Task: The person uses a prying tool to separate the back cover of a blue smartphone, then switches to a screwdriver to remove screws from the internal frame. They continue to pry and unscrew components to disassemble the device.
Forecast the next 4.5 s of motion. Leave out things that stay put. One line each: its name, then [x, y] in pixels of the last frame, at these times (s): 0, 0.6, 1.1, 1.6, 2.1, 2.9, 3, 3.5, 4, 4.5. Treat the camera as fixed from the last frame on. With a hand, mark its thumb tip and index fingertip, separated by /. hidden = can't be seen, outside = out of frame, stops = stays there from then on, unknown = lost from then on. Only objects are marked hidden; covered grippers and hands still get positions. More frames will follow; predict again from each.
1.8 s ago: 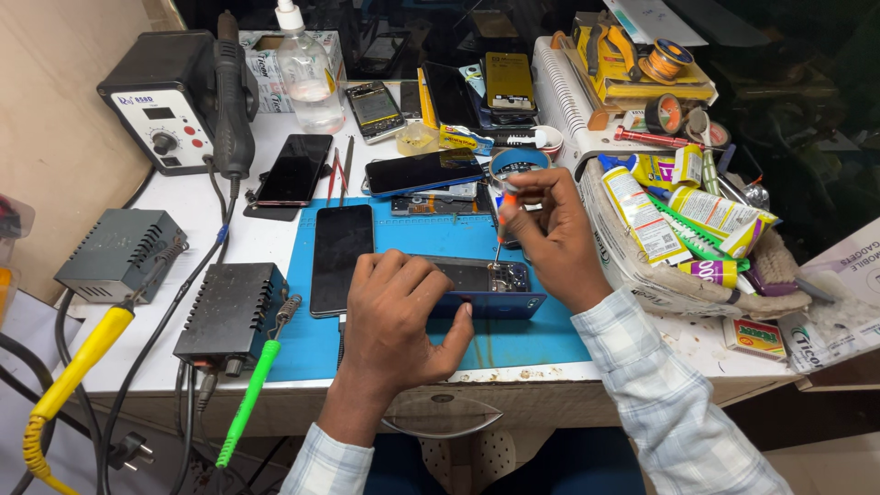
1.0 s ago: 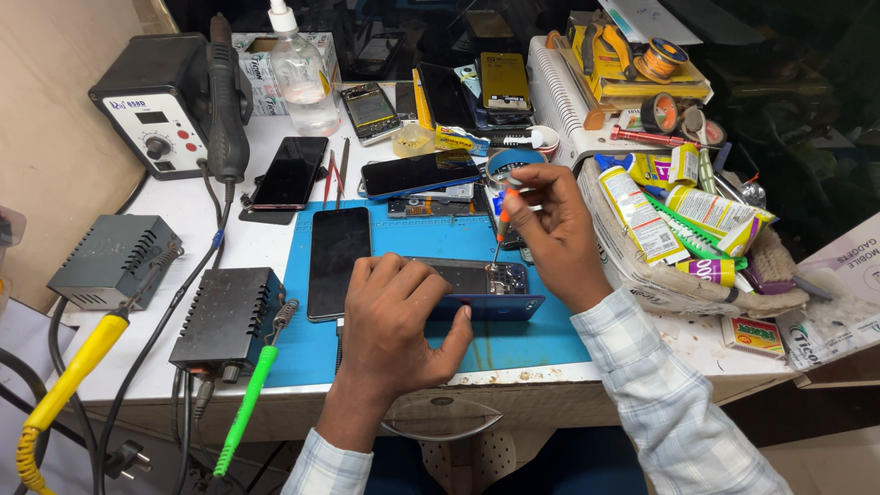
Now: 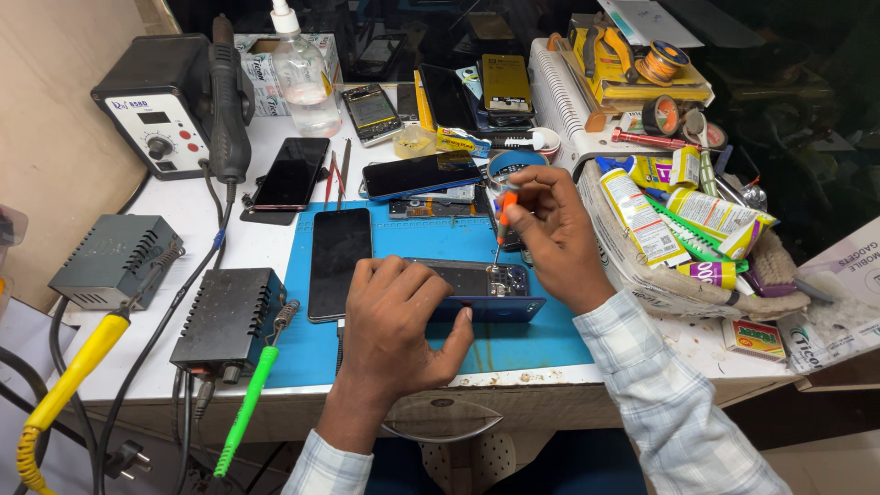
orange-handled screwdriver: [506, 216] [516, 206] [501, 212] [515, 202] [541, 204] [546, 212] [549, 209] [555, 224] [552, 276] [534, 270]
blue phone back cover: [480, 308] [482, 309] [480, 309] [479, 310] [479, 310] [470, 237] [475, 231] stops
left hand: [465, 311]/[445, 305] [464, 313]/[445, 306] [464, 313]/[444, 307] [463, 313]/[443, 307] [446, 312]/[441, 307] [473, 251]/[441, 208] [485, 269]/[449, 196] [470, 250]/[462, 216] [466, 243]/[453, 219] [466, 246]/[450, 223]
right hand: [508, 211]/[513, 179] [508, 210]/[538, 172] [492, 225]/[503, 199] [504, 215]/[505, 204] [521, 203]/[508, 206] [510, 213]/[515, 228] [513, 211]/[518, 227] [562, 173]/[536, 205] [532, 267]/[535, 262] [515, 264]/[520, 261]

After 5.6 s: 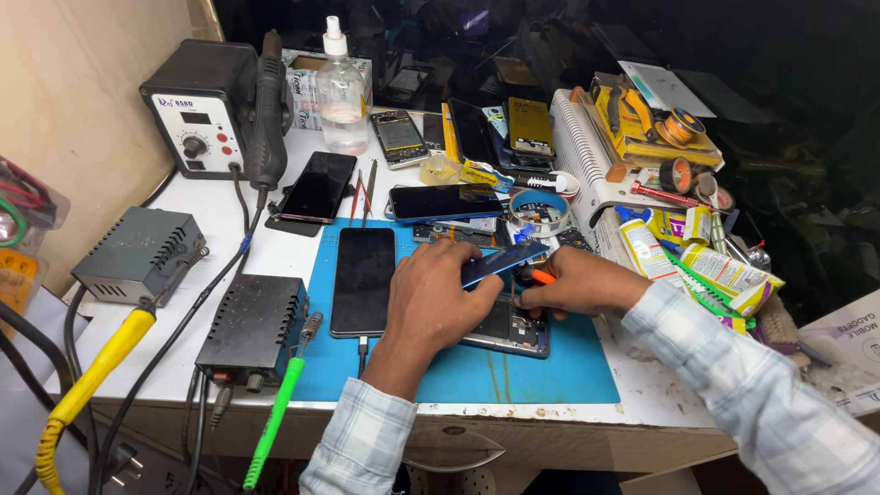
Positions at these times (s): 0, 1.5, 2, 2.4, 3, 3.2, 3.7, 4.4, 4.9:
orange-handled screwdriver: [542, 278] hidden [572, 329] [554, 352] [577, 265] [591, 243] [583, 262] [585, 261] [601, 271]
blue smartphone body: [492, 325] [492, 325] [492, 325] [499, 317] [494, 289] [495, 278] [492, 272] [501, 280] [501, 278]
blue phone back cover: [495, 263] [495, 268] [496, 270] [502, 266] [482, 256] [465, 317] [487, 325] stops
left hand: [493, 278]/[474, 260] [493, 285]/[472, 261] [497, 285]/[476, 262] [490, 274]/[469, 268] [474, 269]/[457, 256] [465, 271]/[465, 262] [421, 180]/[460, 227] [472, 237]/[468, 232] [464, 234]/[464, 227]
right hand: [522, 304]/[541, 311] [526, 296]/[539, 310] [532, 364]/[549, 306] [546, 349]/[557, 335] [548, 287]/[575, 276] [552, 272]/[582, 260] [542, 274]/[558, 265] [544, 271]/[563, 265] [573, 267]/[572, 269]

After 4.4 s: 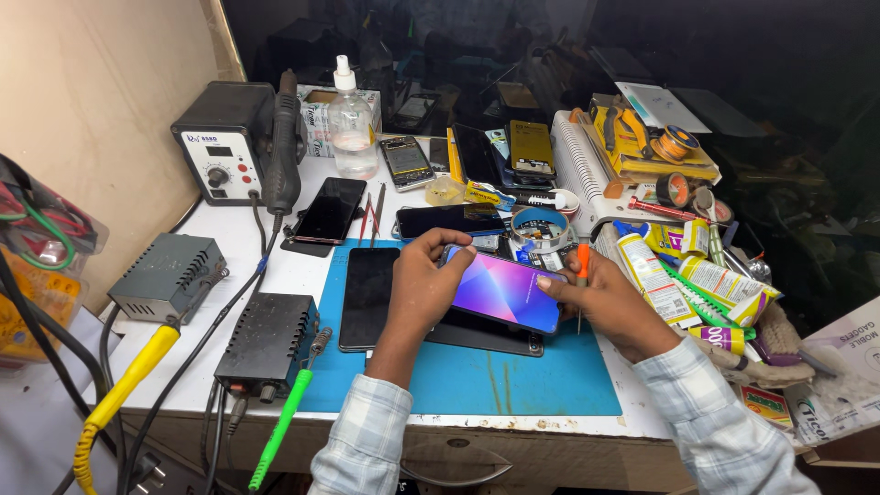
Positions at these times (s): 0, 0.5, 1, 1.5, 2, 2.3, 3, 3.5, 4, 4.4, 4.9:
orange-handled screwdriver: [583, 269] [598, 278] [603, 285] [600, 293] [594, 288] [596, 289] [594, 297] [592, 302] [588, 295] [596, 300] [593, 300]
left hand: [472, 249]/[469, 244] [464, 246]/[465, 240] [470, 247]/[472, 248] [518, 277]/[486, 264] [511, 265]/[474, 269] [506, 258]/[470, 274] [474, 232]/[449, 283] [502, 237]/[447, 286] [513, 249]/[449, 288] [507, 244]/[447, 288] [502, 244]/[447, 287]
right hand: [543, 280]/[562, 274] [570, 275]/[570, 277] [571, 283]/[582, 283] [574, 283]/[570, 286] [567, 273]/[552, 276] [571, 274]/[558, 278] [540, 297]/[576, 298] [541, 298]/[574, 298] [537, 296]/[568, 293] [544, 303]/[580, 299] [541, 296]/[576, 298]

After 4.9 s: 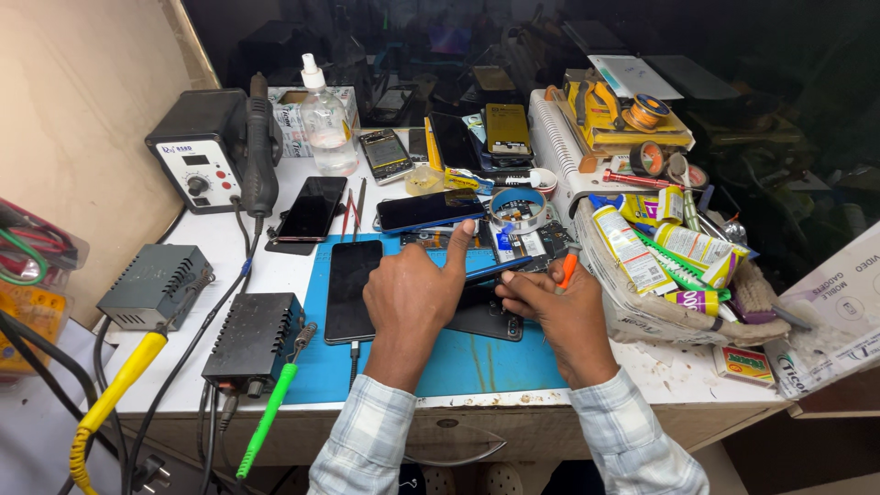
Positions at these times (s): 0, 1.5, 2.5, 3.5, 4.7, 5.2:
orange-handled screwdriver: [567, 275] [521, 284] [501, 256] [479, 250] [513, 248] [510, 245]
blue smartphone body: [487, 271] [458, 233] [433, 227] [435, 228] [498, 321] [492, 327]
blue phone back cover: [473, 315] [466, 311] [462, 306] [442, 280] [422, 267] [422, 267]
left hand: [471, 226]/[425, 273] [421, 205]/[405, 251] [396, 205]/[384, 253] [398, 206]/[388, 252] [393, 270]/[405, 271] [488, 367]/[438, 284]
right hand: [516, 275]/[550, 274] [487, 351]/[512, 285] [488, 277]/[503, 263] [456, 309]/[477, 250] [504, 290]/[511, 273] [499, 265]/[511, 261]

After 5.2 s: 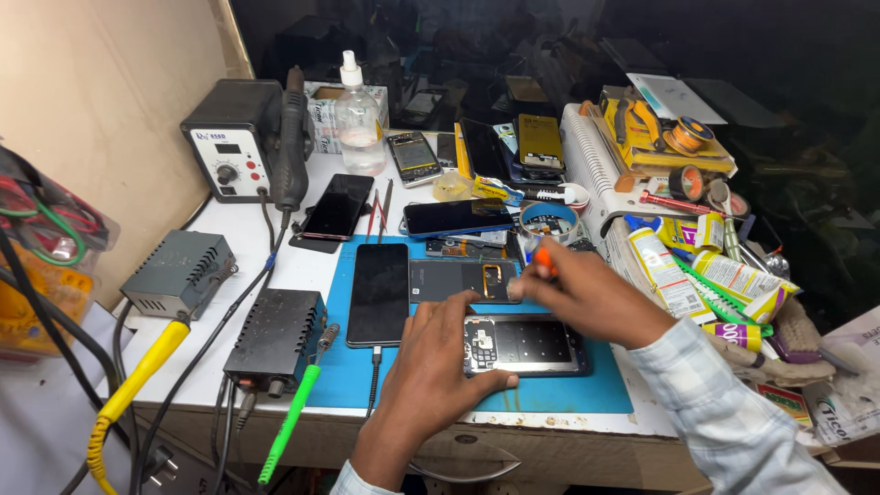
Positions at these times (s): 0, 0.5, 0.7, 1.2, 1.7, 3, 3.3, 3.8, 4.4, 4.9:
orange-handled screwdriver: [543, 261] [528, 275] [514, 286] [515, 279] [501, 279] [503, 281] [509, 280] [504, 282] [506, 278] [526, 271]
blue smartphone body: [523, 345] [516, 345] [507, 344] [510, 337] [504, 342] [512, 337] stops
left hand: [517, 386]/[469, 296] [518, 385]/[474, 307] [515, 385]/[478, 302] [518, 376]/[481, 301] [519, 378]/[483, 305] [523, 380]/[479, 300] [523, 379]/[480, 301] [521, 381]/[479, 300] [522, 381]/[480, 301] [507, 350]/[487, 320]
right hand: [531, 281]/[543, 278] [522, 281]/[546, 244] [507, 293]/[530, 258] [507, 286]/[531, 252] [484, 304]/[507, 249] [504, 294]/[516, 255] [508, 287]/[522, 252] [513, 285]/[514, 251] [507, 290]/[516, 249] [514, 284]/[547, 237]

